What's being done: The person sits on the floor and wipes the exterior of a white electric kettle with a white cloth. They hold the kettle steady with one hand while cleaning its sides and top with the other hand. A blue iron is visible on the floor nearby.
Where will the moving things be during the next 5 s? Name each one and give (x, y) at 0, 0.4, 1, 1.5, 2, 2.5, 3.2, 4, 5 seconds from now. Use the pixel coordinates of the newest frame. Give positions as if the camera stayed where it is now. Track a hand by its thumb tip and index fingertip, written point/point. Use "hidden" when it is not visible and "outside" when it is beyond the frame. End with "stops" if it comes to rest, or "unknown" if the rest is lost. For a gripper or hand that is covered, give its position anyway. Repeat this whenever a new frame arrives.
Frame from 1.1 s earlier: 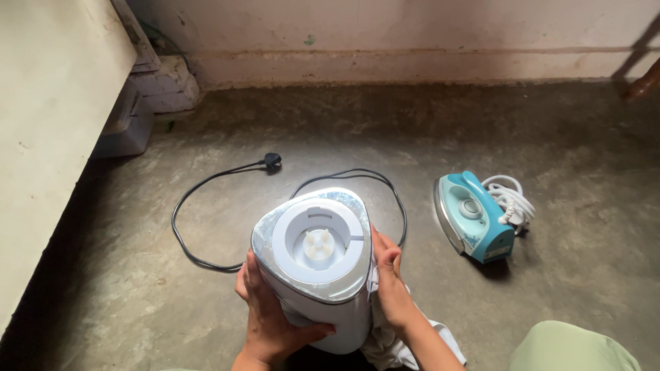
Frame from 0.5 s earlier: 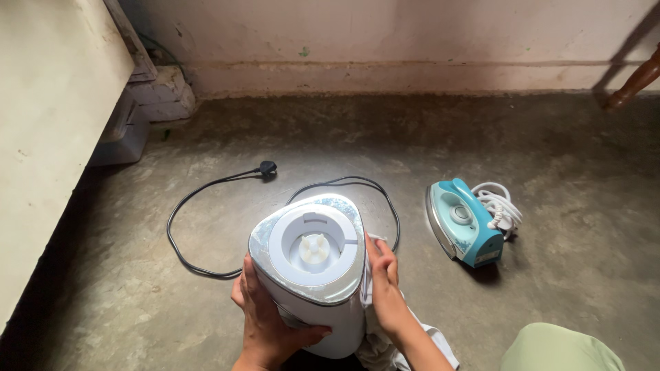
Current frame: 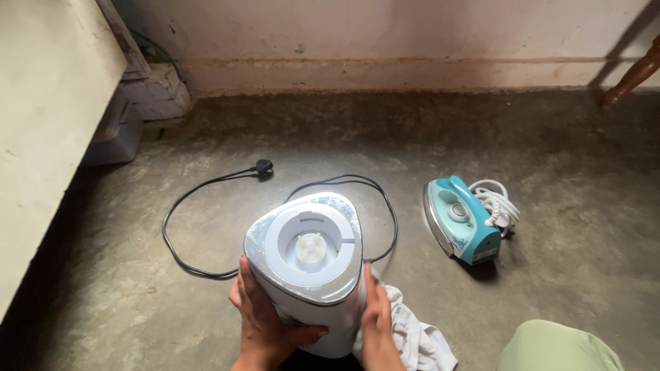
white cloth: (408, 332) (408, 325) (411, 294) (408, 308) (413, 324) (416, 330) (411, 325) (415, 327) (412, 334)
right hand: (383, 304)/(369, 269) (380, 292)/(368, 257) (395, 220)/(353, 204) (393, 294)/(371, 271) (388, 263)/(366, 237) (379, 276)/(364, 245) (380, 260)/(362, 236) (381, 268)/(362, 243) (380, 335)/(367, 296)

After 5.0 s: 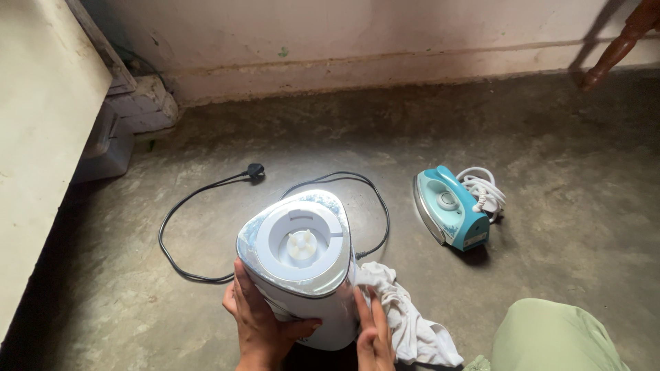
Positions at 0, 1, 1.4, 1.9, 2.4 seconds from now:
white cloth: (405, 319) (400, 327) (401, 321) (387, 322) (380, 315)
right hand: (374, 322)/(361, 286) (369, 255)/(356, 237) (364, 302)/(358, 285) (362, 255)/(360, 251) (354, 236)/(354, 234)

